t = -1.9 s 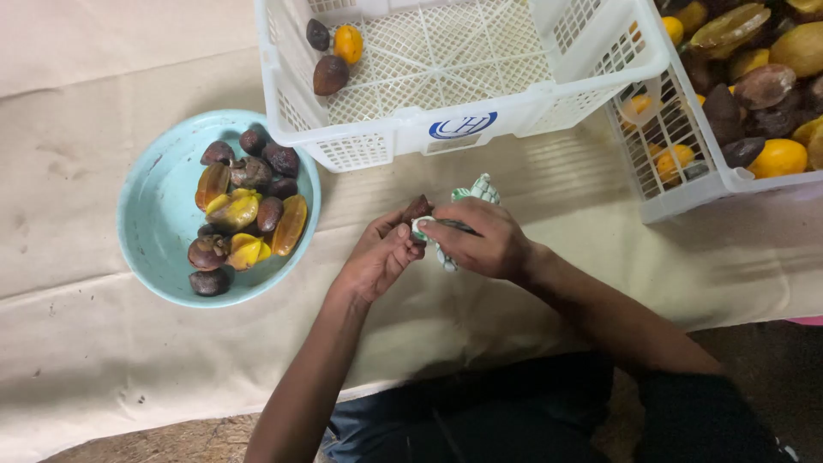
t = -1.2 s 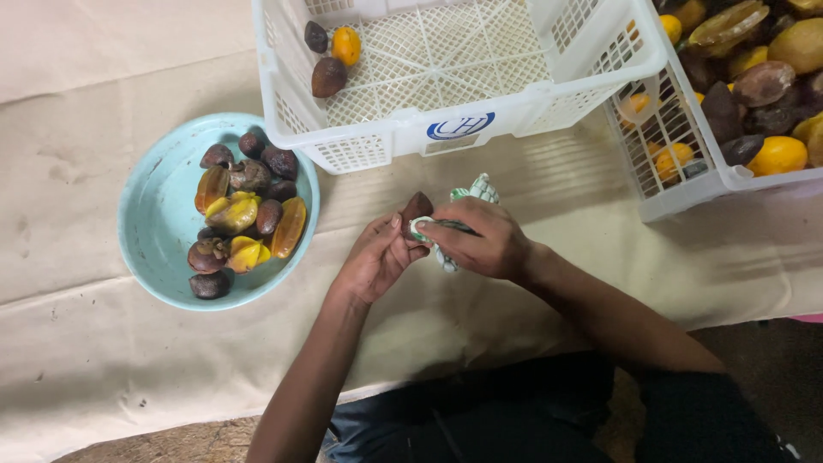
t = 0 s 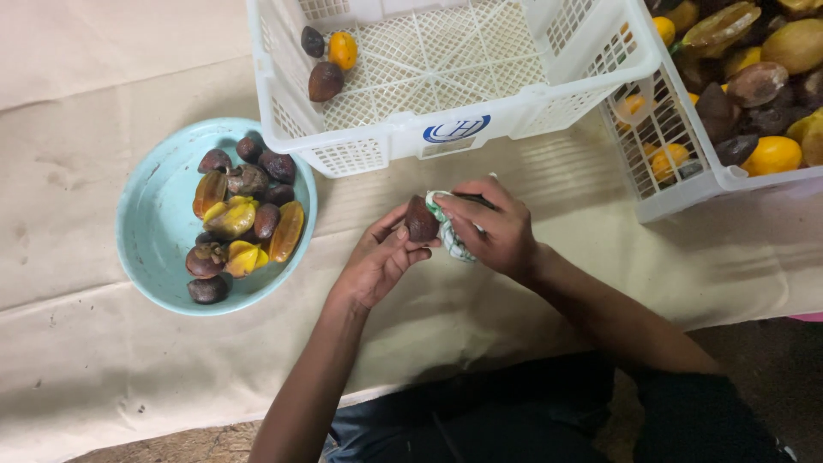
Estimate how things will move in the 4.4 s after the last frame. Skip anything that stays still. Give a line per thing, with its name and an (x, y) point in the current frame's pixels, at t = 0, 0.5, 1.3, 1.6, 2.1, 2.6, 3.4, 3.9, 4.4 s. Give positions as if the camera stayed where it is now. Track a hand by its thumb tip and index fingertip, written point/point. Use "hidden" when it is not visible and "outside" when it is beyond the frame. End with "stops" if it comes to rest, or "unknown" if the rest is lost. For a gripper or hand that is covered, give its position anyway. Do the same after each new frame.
green and white checked cloth: (454, 228) (454, 222) (450, 232) (451, 244) (453, 222) (452, 245) (455, 244) (456, 239) (450, 236)
left hand: (406, 231)/(417, 202) (403, 228)/(418, 204) (398, 219)/(417, 210) (400, 220)/(423, 209) (403, 224)/(424, 207) (405, 230)/(422, 199) (396, 224)/(412, 201) (396, 220)/(411, 201) (396, 214)/(407, 199)
right hand: (450, 209)/(438, 203) (446, 211)/(434, 205) (434, 228)/(422, 224) (437, 210)/(429, 203) (429, 237)/(417, 236) (441, 214)/(431, 204) (448, 219)/(440, 211) (452, 210)/(442, 201) (420, 242)/(411, 240)

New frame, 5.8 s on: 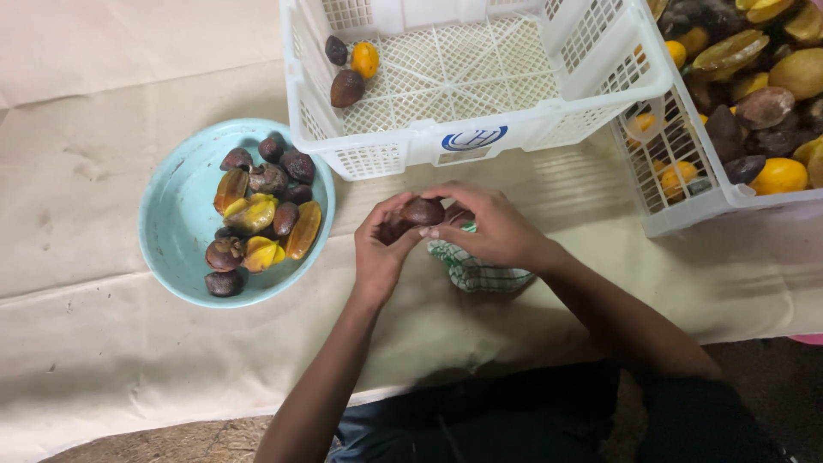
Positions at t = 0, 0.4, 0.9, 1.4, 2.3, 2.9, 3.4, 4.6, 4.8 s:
dark brown snake fruit: (423, 212) (424, 209) (379, 29) (354, 32) stops
green and white checked cloth: (478, 264) (478, 264) (478, 264) (478, 264) (478, 264) (480, 260) (498, 252) (498, 252) (485, 253)
small orange citrus fruit: (674, 53) (674, 53) (674, 53) (674, 53) (674, 53) (674, 53) (674, 53) (702, 20) (527, 166)
left hand: (431, 231)/(412, 195) (419, 228)/(402, 205) (465, 255)/(459, 226) (464, 253)/(467, 239) (468, 253)/(465, 239) (454, 254)/(455, 238) (469, 251)/(469, 235) (469, 243)/(465, 220) (451, 225)/(449, 205)
right hand: (432, 227)/(422, 194) (433, 226)/(432, 211) (391, 40)/(374, 21) (361, 40)/(362, 30) (408, 156)/(379, 134) (455, 245)/(449, 223) (507, 197)/(497, 180) (669, 53)/outside (521, 186)/(540, 150)

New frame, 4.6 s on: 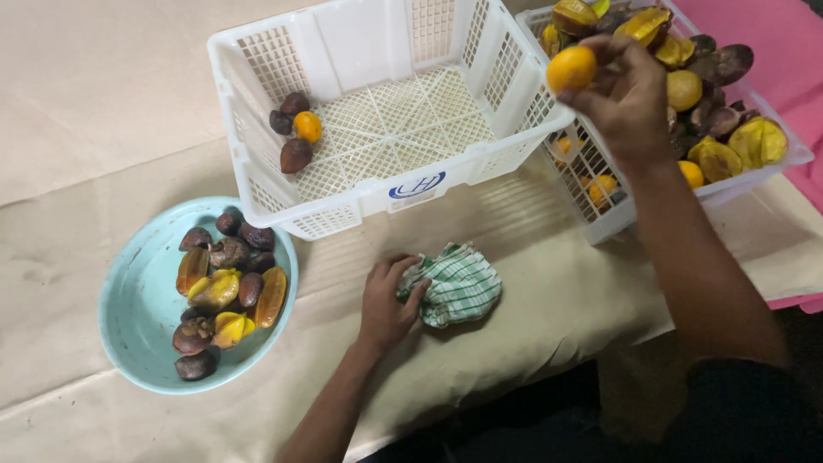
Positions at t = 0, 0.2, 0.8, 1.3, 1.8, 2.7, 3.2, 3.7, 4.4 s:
green and white checked cloth: (453, 286) (441, 289) (441, 289) (441, 289) (442, 282) (424, 257) (420, 273) (426, 274) (427, 274)
small orange citrus fruit: (571, 69) (457, 208) (381, 247) (386, 249) (357, 242) (379, 255) (356, 250) (350, 251) (347, 254)
left hand: (426, 280)/(420, 260) (406, 268)/(401, 249) (393, 262)/(369, 232) (397, 266)/(374, 234) (366, 259)/(345, 227) (388, 269)/(367, 237) (359, 260)/(341, 239) (335, 262)/(345, 231) (334, 266)/(350, 240)
right hand: (555, 95)/(585, 49) (457, 225)/(466, 192) (402, 267)/(389, 222) (399, 263)/(395, 227) (411, 306)/(399, 284) (405, 276)/(392, 274) (408, 267)/(401, 265) (404, 282)/(401, 281) (404, 280)/(402, 280)

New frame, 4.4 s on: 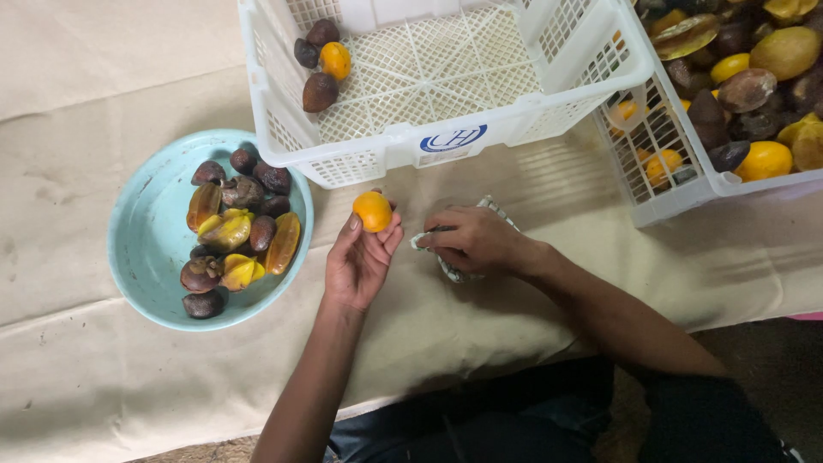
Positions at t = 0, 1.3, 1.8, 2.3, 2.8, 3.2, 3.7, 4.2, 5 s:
small orange citrus fruit: (372, 211) (412, 223) (422, 233) (417, 224) (414, 225) (420, 232) (414, 222) (420, 229) (418, 229)
left hand: (357, 222)/(376, 195) (422, 240)/(402, 206) (430, 244)/(417, 211) (429, 243)/(413, 205) (424, 240)/(409, 207) (432, 249)/(417, 213) (426, 242)/(406, 202) (430, 250)/(413, 208) (426, 248)/(412, 209)
right hand: (430, 246)/(427, 245) (435, 246)/(423, 240) (439, 220)/(431, 217) (444, 231)/(432, 224) (449, 210)/(442, 200) (441, 225)/(433, 220) (444, 231)/(432, 223) (452, 207)/(443, 201) (449, 226)/(438, 220)

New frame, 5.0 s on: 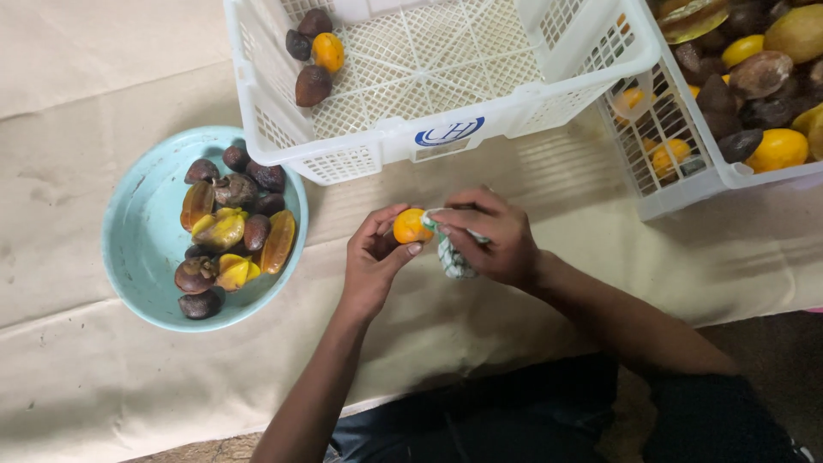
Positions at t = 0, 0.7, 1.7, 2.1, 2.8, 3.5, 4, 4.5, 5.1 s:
right hand: (443, 224)/(432, 218) (447, 214)/(437, 205) (435, 228)/(426, 222) (437, 241)/(426, 234) (433, 245)/(421, 241) (435, 222)/(426, 217) (442, 210)/(433, 202) (441, 236)/(428, 227) (440, 241)/(429, 233)

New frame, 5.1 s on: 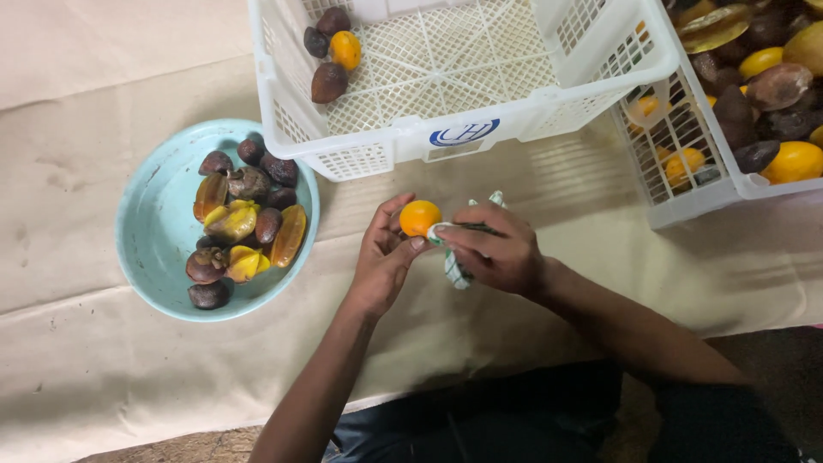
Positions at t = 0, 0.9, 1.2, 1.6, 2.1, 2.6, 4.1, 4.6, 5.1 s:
green and white checked cloth: (460, 246) (470, 247) (463, 252) (463, 252) (463, 252) (463, 252) (468, 247) (482, 245) (482, 245)
small orange citrus fruit: (419, 219) (415, 213) (428, 216) (365, 73) (329, 108) (336, 105) stops
left hand: (421, 240)/(410, 200) (421, 231)/(416, 201) (432, 236)/(411, 199) (466, 263)/(460, 235) (460, 260)/(458, 246) (464, 261)/(456, 247) (453, 261)/(440, 219) (470, 254)/(448, 219) (472, 253)/(449, 220)
right hand: (451, 240)/(441, 231) (448, 214)/(437, 195) (422, 227)/(414, 196) (364, 102)/(366, 62) (346, 112)/(324, 101) (325, 72)/(317, 72) (447, 249)/(450, 225) (711, 47)/(701, 42) (752, 22)/(750, 11)

